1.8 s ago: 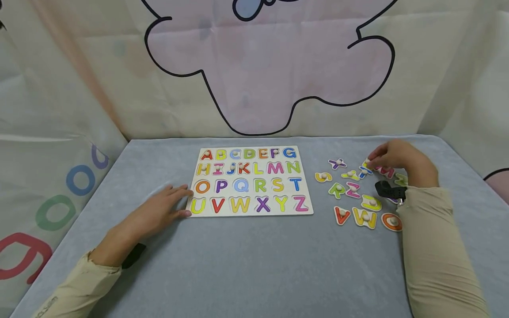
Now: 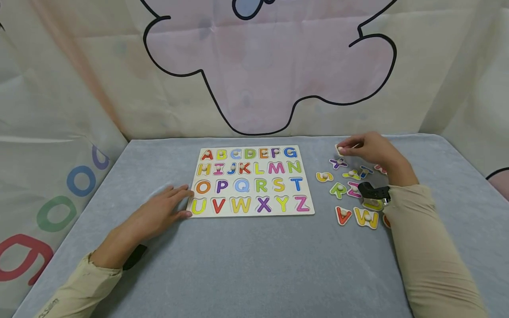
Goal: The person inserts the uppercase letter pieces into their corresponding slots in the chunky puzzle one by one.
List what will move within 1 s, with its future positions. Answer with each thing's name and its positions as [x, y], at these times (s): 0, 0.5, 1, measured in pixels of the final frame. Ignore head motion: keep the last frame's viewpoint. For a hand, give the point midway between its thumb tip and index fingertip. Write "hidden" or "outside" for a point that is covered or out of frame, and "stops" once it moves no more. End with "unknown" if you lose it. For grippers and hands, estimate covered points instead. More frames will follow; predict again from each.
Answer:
yellow-green letter L piece: [340, 149] [323, 147] hidden
right hand: [343, 150] [325, 147] unknown

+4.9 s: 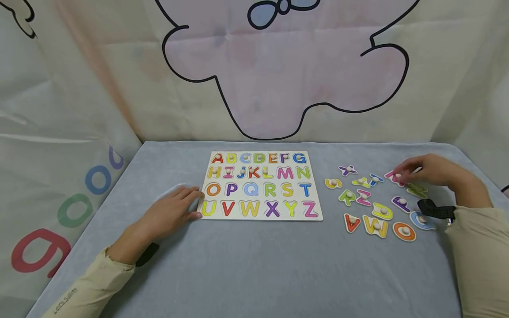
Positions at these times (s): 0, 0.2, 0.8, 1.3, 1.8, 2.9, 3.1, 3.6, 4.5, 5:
pink letter M piece: [395, 178] [395, 178] [372, 165] [369, 165] [368, 165] [304, 151] [288, 154] [285, 169] stops
right hand: [402, 177] [402, 178] [375, 165] [373, 165] [372, 165] [307, 150] [291, 155] [286, 168] [287, 172] [298, 163]

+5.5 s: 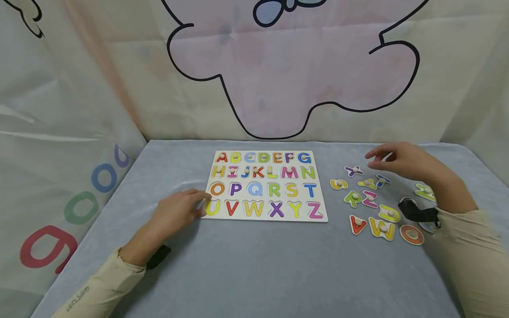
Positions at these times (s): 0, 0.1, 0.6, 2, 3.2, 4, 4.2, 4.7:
green letter N piece: [425, 192] [425, 192] [425, 192] [391, 173] [328, 156] [307, 173] stops
right hand: [371, 163] [397, 167] [434, 191] [400, 172] [334, 156] [312, 174] [312, 174] [336, 167]

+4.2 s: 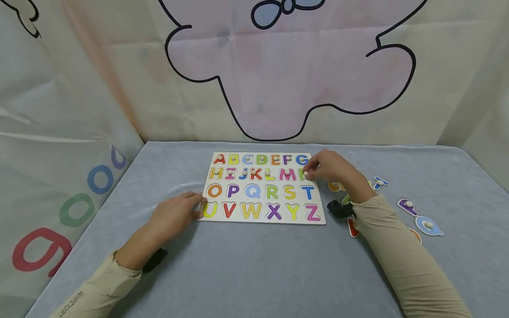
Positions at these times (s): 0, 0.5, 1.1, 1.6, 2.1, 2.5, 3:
orange letter O piece: [417, 236] [417, 236] [417, 236] [409, 235] [410, 231] [351, 203] hidden
right hand: [310, 176] [334, 168] [368, 198] [413, 241] [414, 234] [358, 207] unknown

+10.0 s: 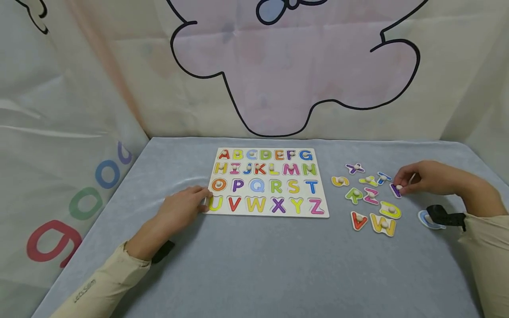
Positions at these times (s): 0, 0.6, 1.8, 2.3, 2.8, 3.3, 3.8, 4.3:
purple letter P piece: [396, 190] [395, 188] [284, 167] [238, 172] [236, 184] stops
right hand: [402, 190] [401, 190] [288, 167] [244, 173] [239, 186] [241, 186] [246, 178] [321, 181]

